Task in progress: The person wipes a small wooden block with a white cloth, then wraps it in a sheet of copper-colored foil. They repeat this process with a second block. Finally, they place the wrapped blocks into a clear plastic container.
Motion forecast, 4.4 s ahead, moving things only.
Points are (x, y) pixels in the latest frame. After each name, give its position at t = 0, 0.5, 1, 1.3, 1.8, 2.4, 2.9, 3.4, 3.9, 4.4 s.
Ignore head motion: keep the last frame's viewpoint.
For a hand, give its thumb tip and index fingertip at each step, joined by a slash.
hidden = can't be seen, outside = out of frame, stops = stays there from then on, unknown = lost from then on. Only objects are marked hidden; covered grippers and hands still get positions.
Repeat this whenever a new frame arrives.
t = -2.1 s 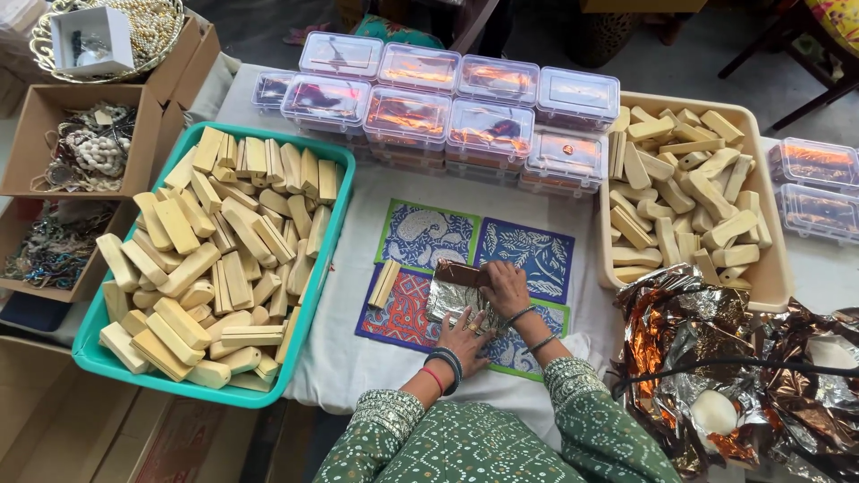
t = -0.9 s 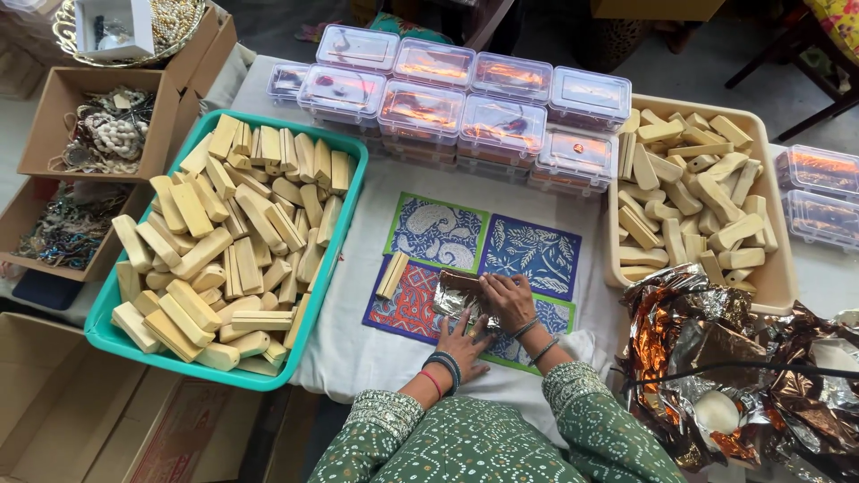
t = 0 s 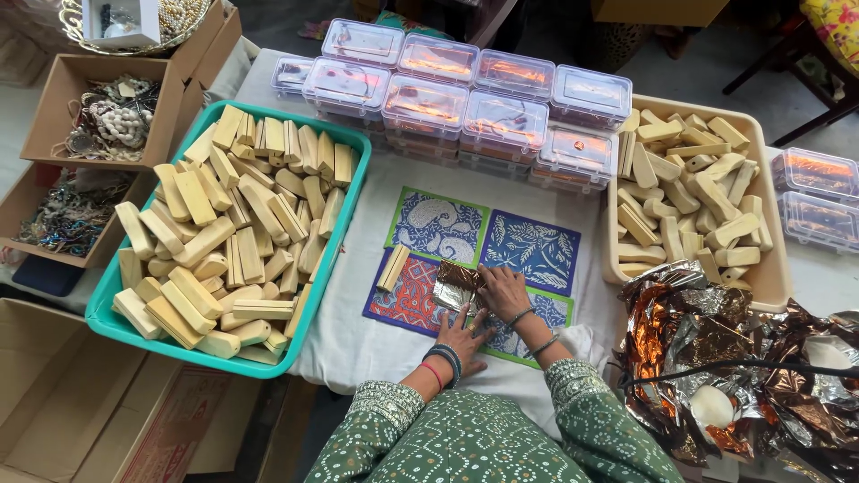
copper foil-wrapped block: (459, 280) (458, 288) (459, 292) (459, 299) (472, 301) (480, 312) (453, 307) (379, 281) (387, 269) (378, 273)
small stack of pale wooden blocks: (393, 267) (393, 267) (393, 267) (393, 267) (393, 267) (393, 267) (393, 267) (397, 278) (448, 294) (496, 304)
left hand: (485, 368)/(494, 328) (482, 364)/(494, 329) (481, 365)/(492, 332) (481, 346)/(475, 337) (456, 319)/(467, 307) (462, 318)/(459, 300) (442, 331)/(432, 324) (373, 302)/(372, 308) (380, 287)/(365, 289) (371, 293)/(344, 275)
right hand: (480, 291)/(479, 264) (479, 301)/(473, 278) (482, 303)/(481, 288) (484, 307)/(480, 295) (487, 327)/(481, 307) (492, 324)/(500, 306) (490, 298)/(493, 288) (410, 277)/(397, 268) (455, 304)/(454, 286) (495, 317)/(501, 301)

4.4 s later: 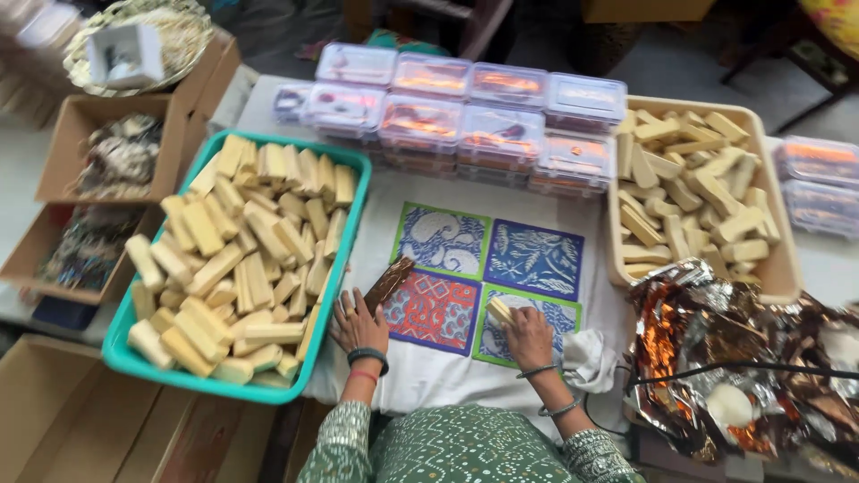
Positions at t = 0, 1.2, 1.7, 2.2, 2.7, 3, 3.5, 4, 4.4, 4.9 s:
small stack of pale wooden blocks: (502, 311) (534, 303) (534, 303) (534, 303) (534, 303) (534, 303) (534, 303) (534, 303) (542, 293) (510, 276)
copper and silver foil sheet: hidden hidden (730, 334) (844, 403) (517, 382) (464, 323) (484, 313) (486, 314) (484, 303) (481, 306)
left hand: (379, 308)/(351, 292) (465, 346)/(470, 314) (461, 348)/(466, 317) (462, 345)/(465, 317) (467, 341)/(469, 325) (430, 317)/(450, 311) (458, 310)/(452, 287) (507, 340)/(503, 297) (505, 335)/(501, 296) (506, 353)/(502, 299)
right hand: (502, 324)/(508, 307) outside (699, 331)/(723, 329) outside (542, 416)/(542, 403) (523, 340)/(523, 339) (513, 348)/(516, 354) (545, 322)/(546, 323) (546, 316)/(554, 304) (520, 299)/(524, 280)

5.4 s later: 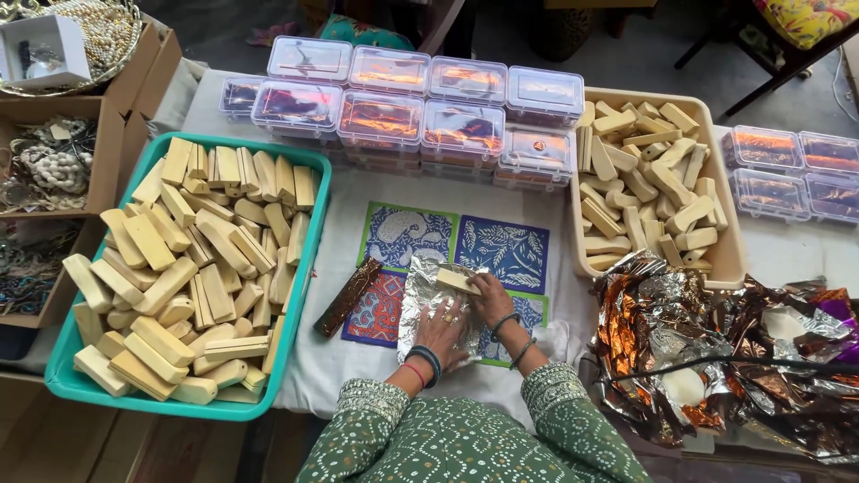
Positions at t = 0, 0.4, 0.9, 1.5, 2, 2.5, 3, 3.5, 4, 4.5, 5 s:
left hand: (467, 355)/(465, 306) (465, 376)/(468, 315) (467, 376)/(469, 314) (467, 376)/(470, 314) (468, 368)/(470, 312) (454, 306)/(454, 287) (470, 331)/(466, 306) (444, 297)/(445, 268) (445, 316)/(448, 286) (446, 309)/(446, 283) (442, 300)/(445, 276)
right hand: (473, 296)/(468, 280) (473, 275)/(467, 270) (460, 285)/(460, 272) (467, 266)/(468, 255) (476, 263)/(476, 259) (463, 274)/(462, 268) (466, 278)/(465, 272) (467, 281)/(466, 277) (467, 279)/(468, 275) (459, 281)/(465, 273) (460, 268)/(460, 267)

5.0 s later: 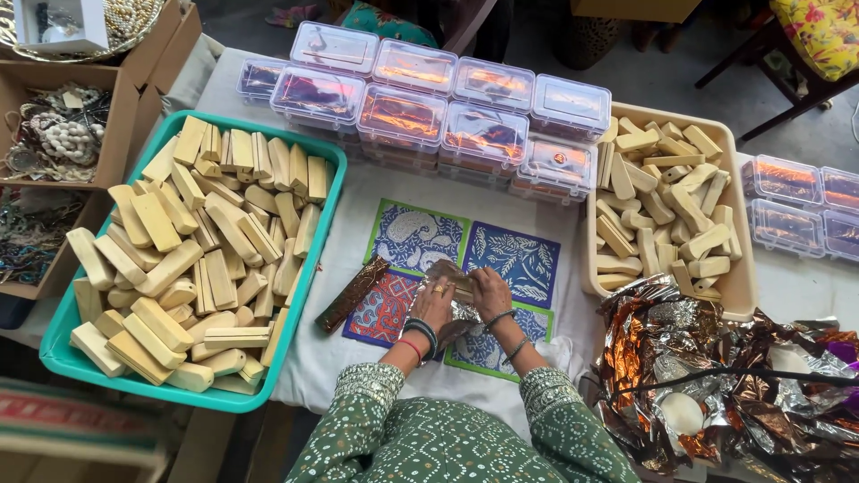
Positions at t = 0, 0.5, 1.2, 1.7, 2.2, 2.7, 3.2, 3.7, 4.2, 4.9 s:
left hand: (448, 309)/(453, 284) (440, 312)/(441, 290) (437, 308)/(450, 288) (440, 314)/(448, 287) (435, 310)/(449, 288) (429, 305)/(431, 293) (450, 291)/(456, 283) (465, 362)/(465, 339) (459, 309)/(458, 295) (436, 272)/(430, 257)
right hand: (470, 279)/(470, 277) (462, 304)/(459, 297) (488, 313)/(494, 295) (503, 312)/(505, 299) (493, 303)/(498, 304) (478, 311)/(481, 294) (482, 311)/(483, 293) (481, 307)/(484, 289) stops

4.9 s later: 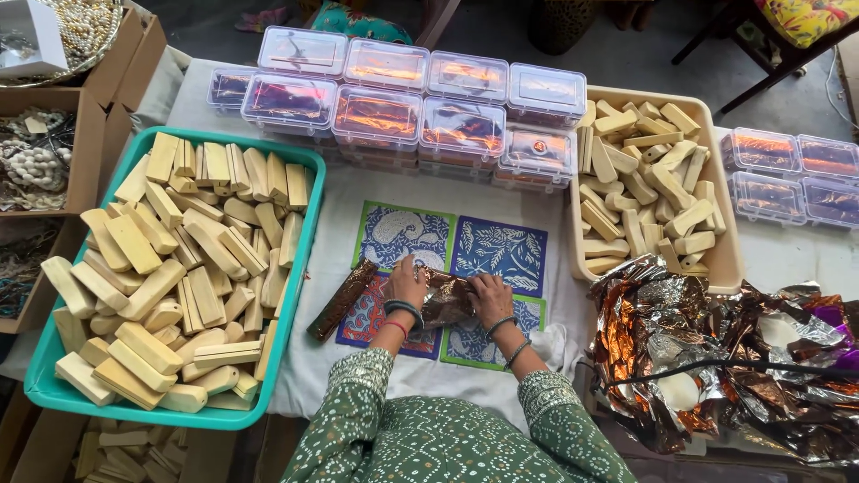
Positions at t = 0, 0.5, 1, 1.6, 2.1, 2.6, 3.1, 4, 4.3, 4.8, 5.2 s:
copper and silver foil sheet: (446, 297) (441, 295) (452, 297) (455, 316) (460, 304) (458, 302) (454, 304) (439, 299) (437, 307) stops
left hand: (421, 270)/(413, 255) (417, 262)/(410, 269) (444, 283)/(453, 268) (440, 284)/(449, 279) (444, 281)/(452, 271) (444, 283)/(450, 274) (447, 283)/(451, 280) (455, 327)/(448, 307) (448, 356)/(465, 339) (444, 370)/(465, 357) (454, 365)/(461, 327)
right hand: (470, 295)/(468, 277) (471, 295)/(468, 277) (469, 295)/(467, 277) (484, 344)/(467, 333) (473, 286)/(485, 299) (468, 292)/(472, 275) (461, 287)/(462, 268) (461, 296)/(458, 282) (458, 299)/(460, 286) (456, 307)/(455, 290) (463, 301)/(453, 292)

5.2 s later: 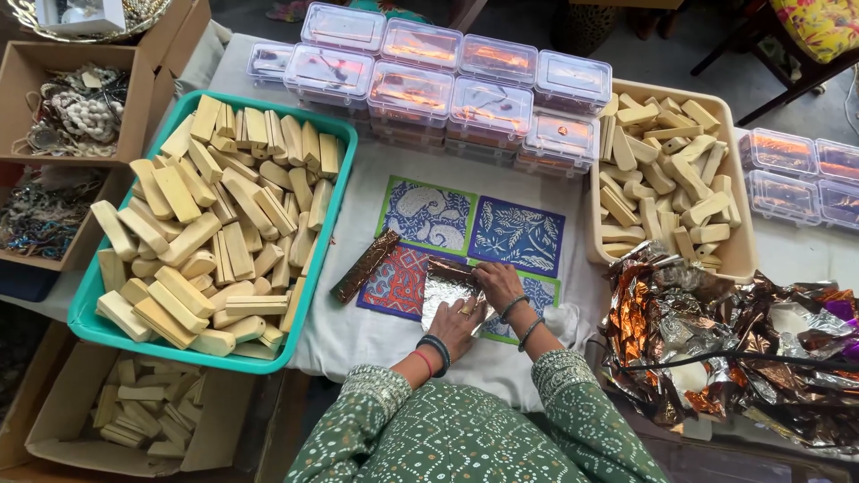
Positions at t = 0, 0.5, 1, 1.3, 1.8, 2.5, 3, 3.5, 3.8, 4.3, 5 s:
left hand: (471, 339)/(480, 304) (465, 347)/(496, 319) (484, 335)/(489, 325) (485, 345)/(487, 330) (480, 358)/(493, 333) (481, 364)/(492, 327) stops
right hand: (482, 280)/(473, 271) (479, 282)/(472, 274) (478, 284)/(474, 275) (476, 289)/(471, 277) (476, 284)/(470, 260) (484, 276)/(479, 262) (485, 289)/(477, 268) (483, 289)/(482, 262) (482, 291)/(482, 272) (477, 290)/(477, 271) (475, 301)/(473, 283)

